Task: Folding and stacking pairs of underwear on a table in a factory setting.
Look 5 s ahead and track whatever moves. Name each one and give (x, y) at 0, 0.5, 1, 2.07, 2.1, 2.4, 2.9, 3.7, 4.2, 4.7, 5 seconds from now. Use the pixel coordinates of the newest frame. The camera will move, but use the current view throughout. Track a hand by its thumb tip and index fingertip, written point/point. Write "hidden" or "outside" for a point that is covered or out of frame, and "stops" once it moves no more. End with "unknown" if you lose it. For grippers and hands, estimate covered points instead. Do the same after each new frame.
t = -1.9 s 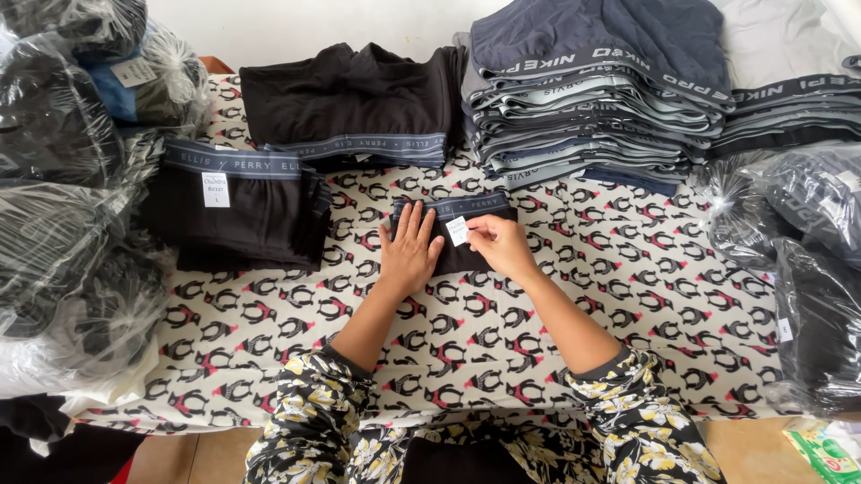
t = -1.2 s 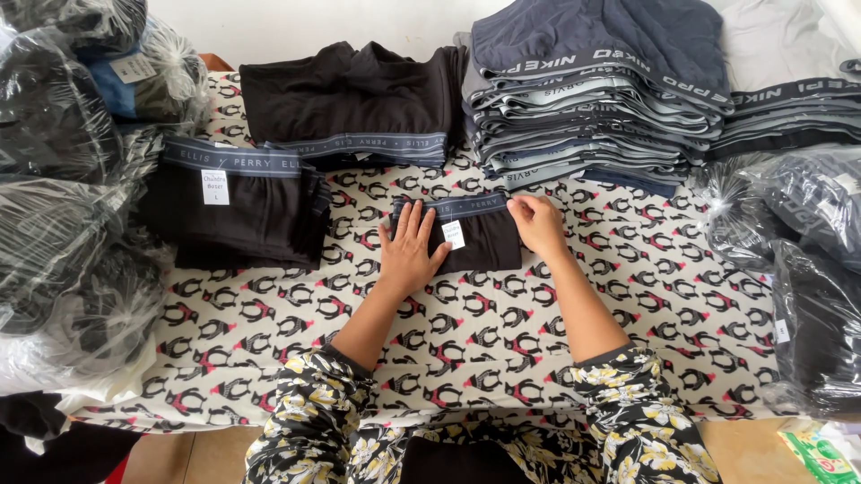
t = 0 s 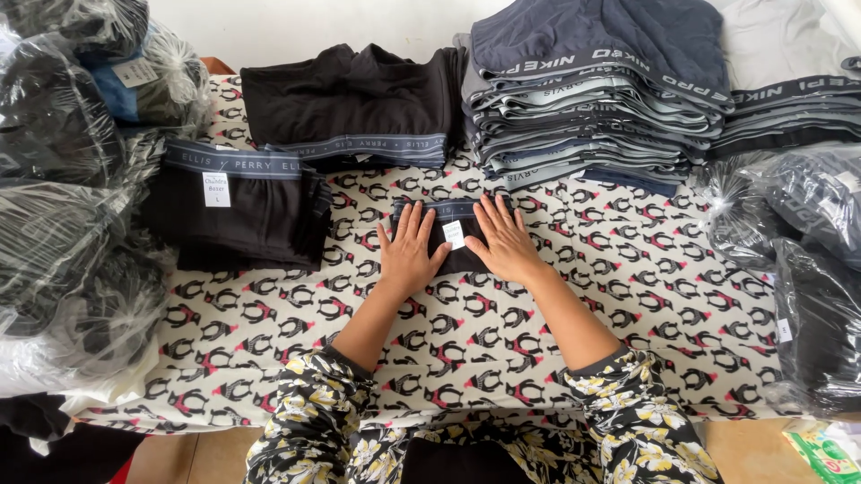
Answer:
left hand: (451, 243)/(433, 211) (428, 215)/(416, 197) (417, 206)/(412, 206) (449, 253)/(445, 228) (449, 253)/(445, 228) (449, 253)/(446, 228) (439, 227)/(428, 205) (437, 222)/(426, 204) (431, 232)/(426, 201) (439, 262)/(426, 227) (435, 258)/(424, 227)
right hand: (464, 237)/(475, 207) (465, 238)/(474, 207) (468, 237)/(473, 208) (456, 246)/(452, 239) (456, 246)/(452, 237) (459, 246)/(463, 214) (459, 247)/(465, 209) (481, 215)/(486, 201) (488, 216)/(485, 199) (477, 239)/(483, 210) (475, 240)/(482, 207)

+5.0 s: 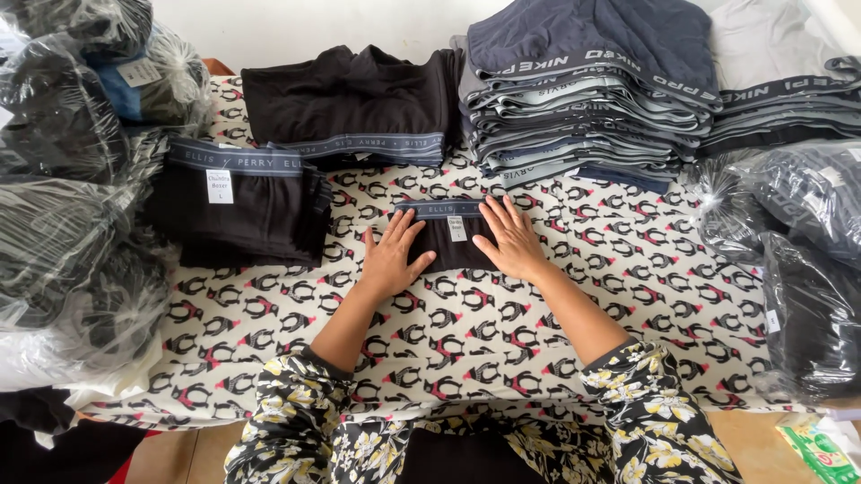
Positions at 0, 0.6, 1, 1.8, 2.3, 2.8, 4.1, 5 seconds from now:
black boxer briefs with blue waistband and white tag: (453, 237) (454, 237) (454, 236) (456, 237) (454, 236) (455, 236) (359, 183) (228, 202)
left hand: (434, 254)/(423, 224) (407, 233)/(396, 239) (401, 239)/(391, 233) (405, 232)/(390, 238) (396, 236)/(391, 223) (400, 236)/(404, 229) (270, 162)/(293, 157) (218, 148)/(205, 144)
right hand: (473, 237)/(480, 205) (473, 237)/(481, 206) (476, 234)/(480, 206) (501, 220)/(520, 217) (507, 215)/(523, 203) (508, 218)/(512, 215) (427, 186)/(421, 169) (271, 222)/(265, 184)

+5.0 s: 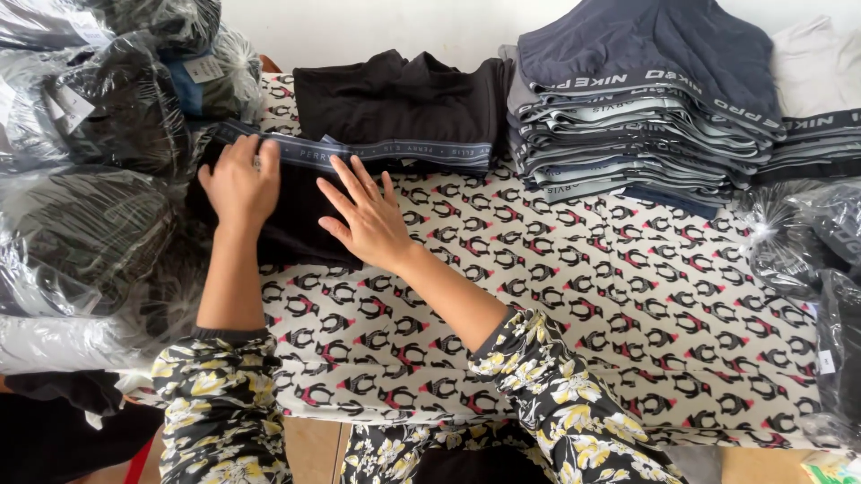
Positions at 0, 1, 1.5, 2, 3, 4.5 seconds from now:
black boxer briefs with blue waistband: (397, 113) (402, 111) (402, 108) (420, 130) (481, 243) (489, 271)
left hand: (272, 141)/(257, 136) (336, 163)/(310, 130) (431, 211)/(421, 189) (436, 206)/(424, 170) (417, 299)/(434, 292) (512, 330)/(519, 285)
right hand: (320, 218)/(317, 180) (489, 165)/(474, 151) (487, 155)/(483, 154) (520, 208)/(510, 208) (610, 293)/(597, 294) (603, 220)/(612, 217)

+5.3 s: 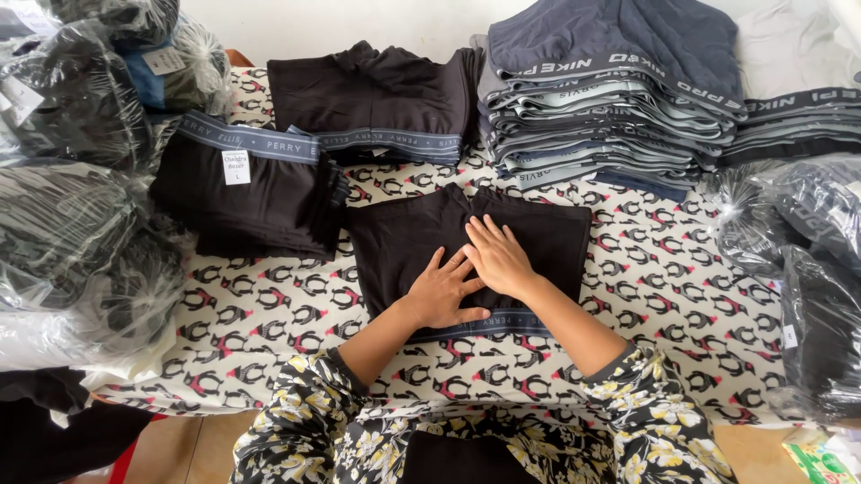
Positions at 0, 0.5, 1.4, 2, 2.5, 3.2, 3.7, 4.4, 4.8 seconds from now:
left hand: (488, 317)/(492, 279) (408, 214)/(404, 189) (409, 208)/(403, 204) (492, 327)/(496, 308) (488, 334)/(502, 311) (490, 336)/(503, 306) (490, 335)/(507, 308) (493, 335)/(509, 308) (492, 326)/(506, 309)
right hand: (466, 246)/(468, 227) (467, 245)/(471, 221) (465, 246)/(470, 222) (470, 244)/(470, 221) (528, 347)/(529, 317) (570, 323)/(546, 316) (549, 337)/(551, 332) (528, 251)/(533, 222) (481, 251)/(479, 222)

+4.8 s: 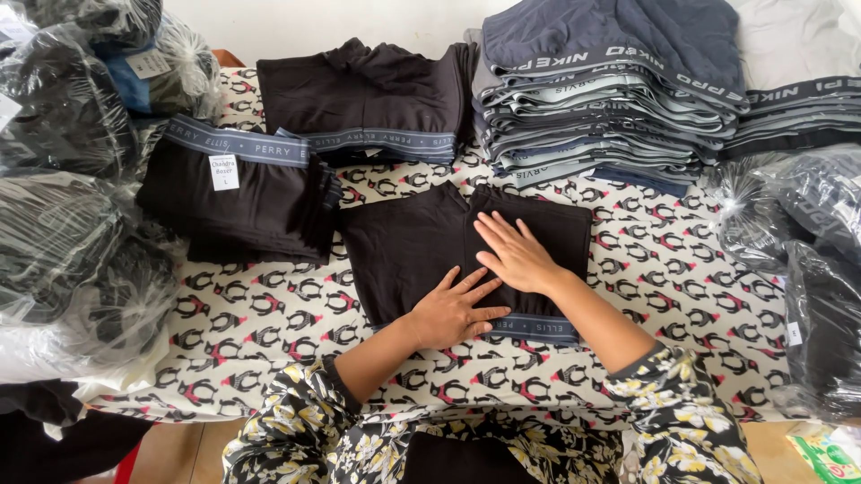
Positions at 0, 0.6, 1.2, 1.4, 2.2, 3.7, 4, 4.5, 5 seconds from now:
black boxer briefs with blue waistband: (467, 261) (466, 261) (465, 262) (465, 262) (437, 259) stops
left hand: (491, 329)/(506, 310) (491, 328)/(506, 311) (490, 327)/(506, 310) (490, 326)/(504, 307) (485, 323)/(490, 312) (490, 334)/(489, 321) (493, 343)/(489, 322) (490, 336)/(490, 323) (492, 341)/(474, 327)
right hand: (479, 253)/(477, 223) (483, 253)/(484, 218) (562, 231)/(558, 212) (569, 226)/(593, 216) (486, 190)/(491, 193) (513, 199)/(518, 195) (507, 200)/(512, 190) (460, 236)/(457, 208) (469, 283)/(453, 251)

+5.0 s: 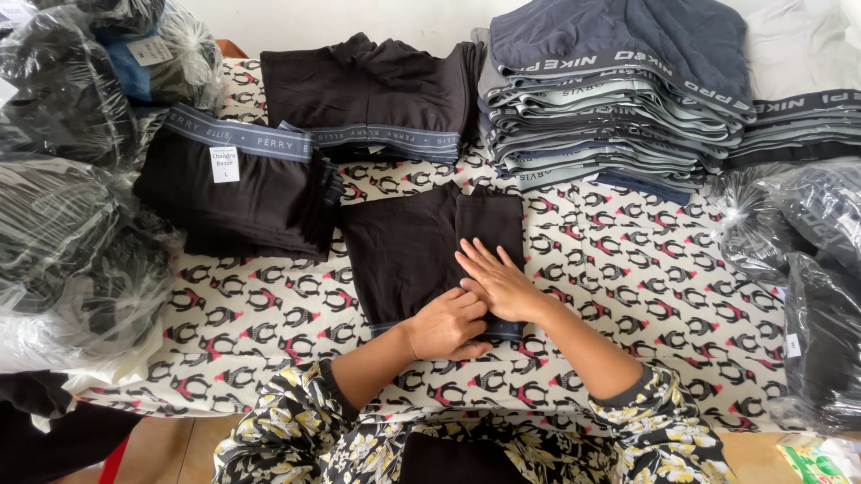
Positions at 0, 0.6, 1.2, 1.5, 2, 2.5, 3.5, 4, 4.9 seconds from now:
black boxer briefs with blue waistband: (436, 261) (436, 265) (436, 266) (460, 264) (465, 265) stops
left hand: (492, 345)/(474, 330) (430, 268)/(422, 241) (370, 242)/(370, 237) (442, 235)/(448, 222) (463, 240)/(470, 229) (473, 251)/(482, 233) (486, 269)/(486, 249) (493, 278)/(483, 246) (486, 276)/(480, 245)
right hand: (469, 286)/(455, 253) (451, 298)/(452, 262) (450, 298)/(451, 264) (451, 298)/(451, 264) (471, 300)/(468, 280) (473, 314)/(467, 311) (478, 208)/(489, 200) (481, 211)/(492, 192) (489, 328)/(493, 321)

